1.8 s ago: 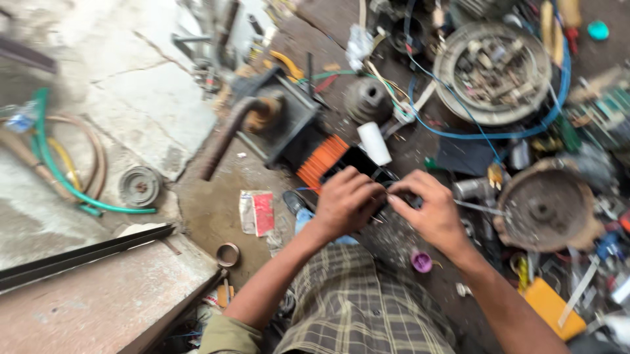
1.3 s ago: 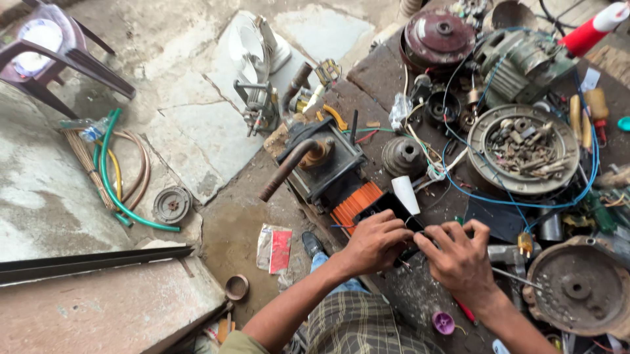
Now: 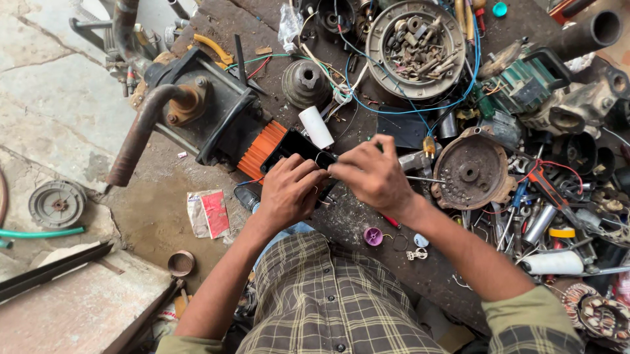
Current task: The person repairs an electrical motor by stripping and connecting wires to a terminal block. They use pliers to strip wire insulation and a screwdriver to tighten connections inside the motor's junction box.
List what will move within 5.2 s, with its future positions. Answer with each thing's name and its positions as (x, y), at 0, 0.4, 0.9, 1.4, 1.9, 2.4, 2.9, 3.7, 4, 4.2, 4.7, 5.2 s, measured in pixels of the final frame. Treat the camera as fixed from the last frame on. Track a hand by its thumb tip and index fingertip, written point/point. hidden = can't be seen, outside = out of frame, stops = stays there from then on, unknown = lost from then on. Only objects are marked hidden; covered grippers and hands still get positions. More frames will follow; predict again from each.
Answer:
right hand: (336, 175)/(334, 169) (333, 183)/(337, 176) (336, 176)/(343, 169) (341, 176)/(340, 167) (344, 179)/(337, 169) (341, 175)/(334, 166) (336, 172)/(340, 170) (335, 175)/(336, 165) (334, 175)/(338, 170) (334, 176)/(333, 165) (339, 171)/(332, 163) (331, 176)/(322, 164)

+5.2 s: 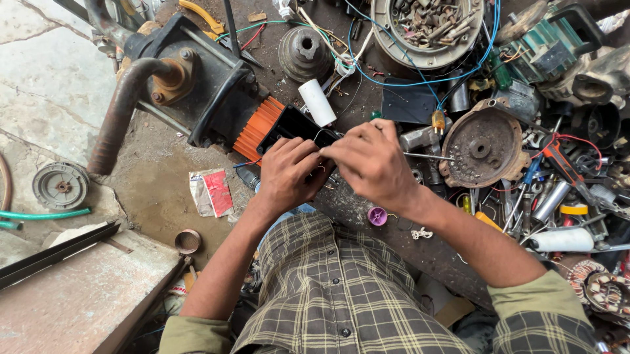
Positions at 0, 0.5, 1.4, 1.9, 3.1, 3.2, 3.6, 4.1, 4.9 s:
thin motor lead wires: (325, 153) (331, 156) (330, 154) (333, 157) (336, 162) (337, 162) (337, 165) (331, 164) (329, 163)
right hand: (335, 163)/(326, 150) (335, 167)/(337, 153) (332, 159)/(334, 148) (337, 166)/(338, 154) (342, 167)/(345, 159) (342, 168)/(347, 160) (336, 172)/(344, 165) (335, 172)/(337, 167) (334, 168)/(339, 169)

